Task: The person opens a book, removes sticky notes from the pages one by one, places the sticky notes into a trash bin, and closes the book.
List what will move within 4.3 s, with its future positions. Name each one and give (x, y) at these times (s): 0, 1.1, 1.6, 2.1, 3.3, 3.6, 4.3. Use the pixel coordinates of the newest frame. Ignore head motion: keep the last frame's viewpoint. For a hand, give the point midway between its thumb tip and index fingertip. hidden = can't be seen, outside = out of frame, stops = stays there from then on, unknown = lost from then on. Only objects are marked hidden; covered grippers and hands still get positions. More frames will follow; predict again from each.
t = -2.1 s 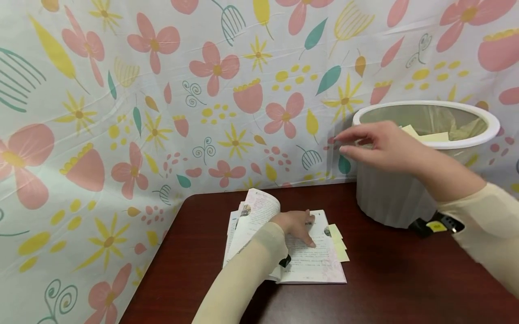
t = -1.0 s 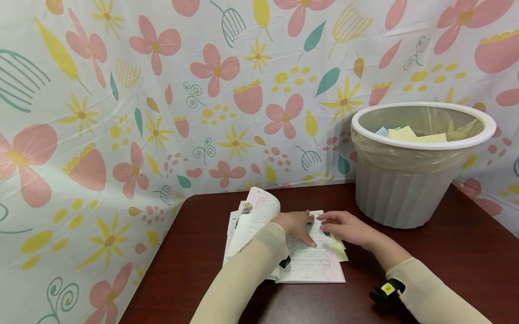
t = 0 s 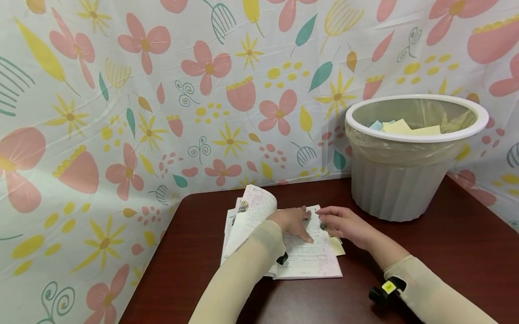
left hand: (321, 226) (321, 227) (318, 218) (316, 207) (285, 215) (275, 223) (265, 234)
right hand: (327, 214) (338, 225) (338, 218) (332, 209) (302, 201) (297, 201) (278, 207)

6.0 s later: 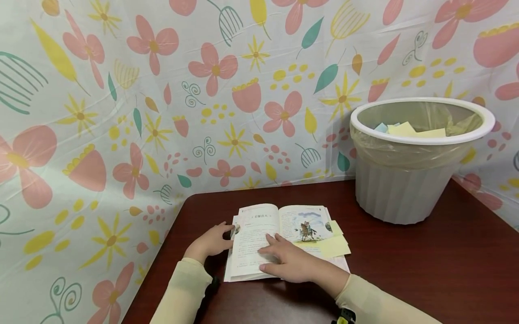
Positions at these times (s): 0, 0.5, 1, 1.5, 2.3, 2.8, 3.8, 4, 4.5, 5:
left hand: (245, 235) (243, 230) (253, 224) (261, 222) (275, 233) (281, 228) (304, 202) (311, 200) (325, 210) (328, 231)
right hand: (267, 259) (271, 265) (272, 265) (269, 260) (291, 254) (311, 249) (334, 235) (337, 236) (346, 242) (349, 241)

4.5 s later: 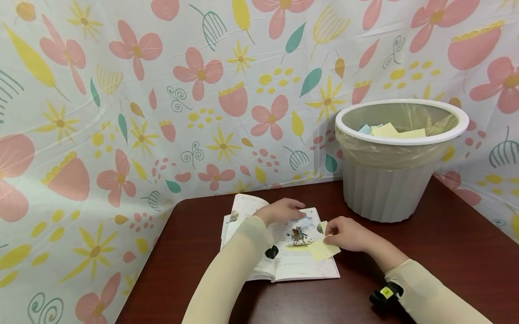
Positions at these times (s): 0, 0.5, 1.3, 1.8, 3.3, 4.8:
left hand: (314, 211) (317, 231) stops

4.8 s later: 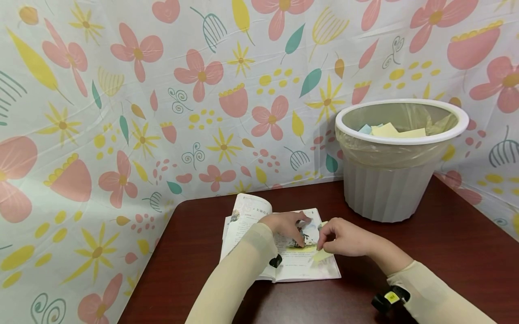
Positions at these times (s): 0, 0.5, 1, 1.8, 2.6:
yellow sticky note: (321, 257) (321, 258) (319, 248) (336, 174) hidden
right hand: (330, 249) (328, 247) (326, 234) (342, 160) unknown

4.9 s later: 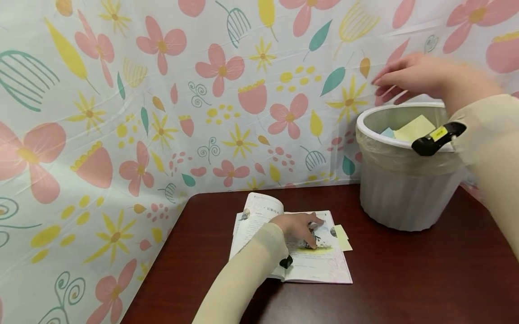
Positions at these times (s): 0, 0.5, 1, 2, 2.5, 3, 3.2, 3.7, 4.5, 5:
open paperback book: (287, 246) (287, 246) (284, 246) (283, 245) (290, 243) (297, 241) stops
left hand: (330, 235) (331, 235) (326, 227) (313, 241) (319, 242) (326, 236) (327, 231) (322, 220) (304, 203) (295, 199)
right hand: (381, 86) (339, 149) (332, 206) (335, 223) (345, 216) (355, 204) (354, 197) (339, 186) (308, 199) (298, 208)

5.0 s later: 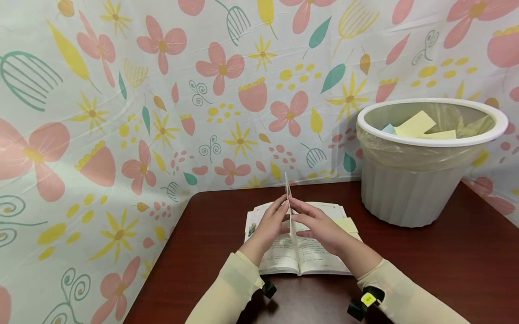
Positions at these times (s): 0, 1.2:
left hand: (296, 197) (265, 187)
right hand: (299, 206) (285, 234)

